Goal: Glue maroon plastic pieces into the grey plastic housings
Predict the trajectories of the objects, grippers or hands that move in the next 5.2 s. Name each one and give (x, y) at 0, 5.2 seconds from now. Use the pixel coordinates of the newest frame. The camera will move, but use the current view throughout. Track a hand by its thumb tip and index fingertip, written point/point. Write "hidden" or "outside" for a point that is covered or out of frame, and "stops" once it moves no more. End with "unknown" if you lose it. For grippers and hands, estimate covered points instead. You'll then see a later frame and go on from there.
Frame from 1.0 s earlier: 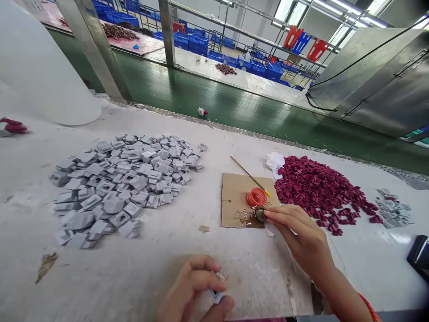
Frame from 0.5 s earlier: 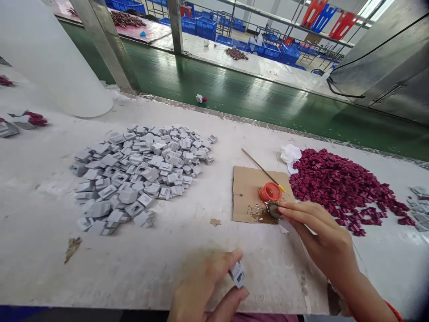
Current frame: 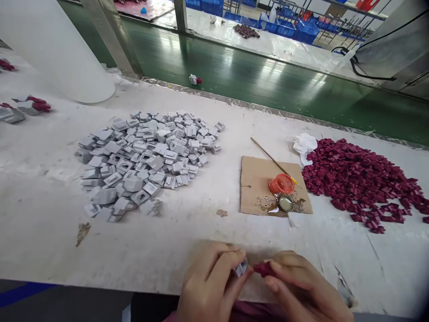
left hand: (242, 263)/(246, 260) (252, 260)/(256, 259)
right hand: (271, 281)/(271, 274) (309, 241)/(299, 231)

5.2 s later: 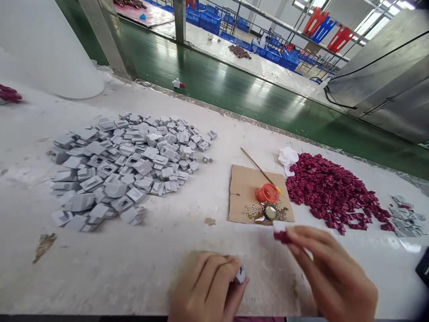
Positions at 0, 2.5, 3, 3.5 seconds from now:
grey plastic housing: hidden (266, 295) (248, 284) (237, 278)
maroon plastic piece: hidden (321, 252) (285, 217) (274, 212)
left hand: (237, 271)/(242, 269) (277, 315)/(276, 294) unknown
right hand: (291, 248)/(282, 239) (328, 258)/(325, 249) (294, 225)/(289, 217) (284, 216)/(277, 212)

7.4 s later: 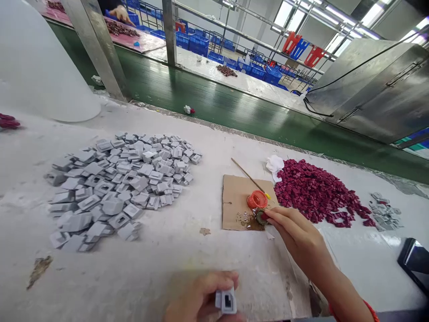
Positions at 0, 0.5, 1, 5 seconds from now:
maroon plastic piece: (264, 216) (273, 222) (233, 287) hidden
right hand: (275, 221)/(264, 213) (281, 231)/(277, 222) (239, 294)/(236, 290) (275, 227)/(268, 223)

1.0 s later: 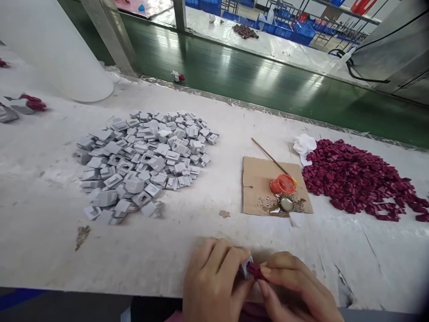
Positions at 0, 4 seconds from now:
right hand: (262, 277)/(261, 276) (305, 216)/(298, 211)

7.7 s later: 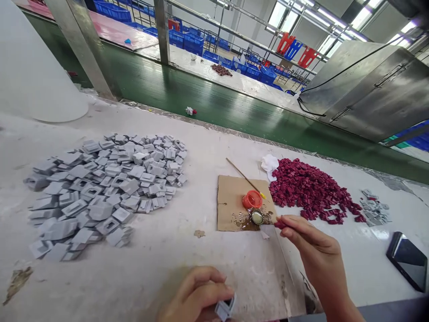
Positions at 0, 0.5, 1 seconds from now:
maroon plastic piece: (280, 224) (261, 217) (261, 220)
right hand: (283, 230)/(283, 220) (273, 225)/(262, 220) (273, 232)/(262, 224)

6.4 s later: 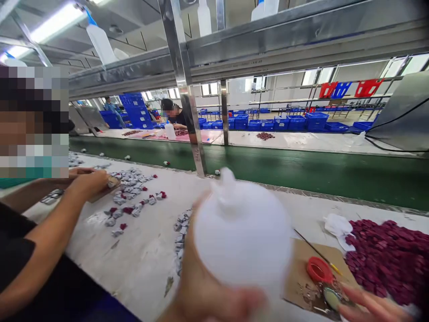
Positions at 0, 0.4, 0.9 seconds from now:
large white plastic bottle: (241, 237) (181, 171) (177, 173)
left hand: (215, 194)/(211, 183) (178, 157)/(171, 151) (191, 194)/(189, 190)

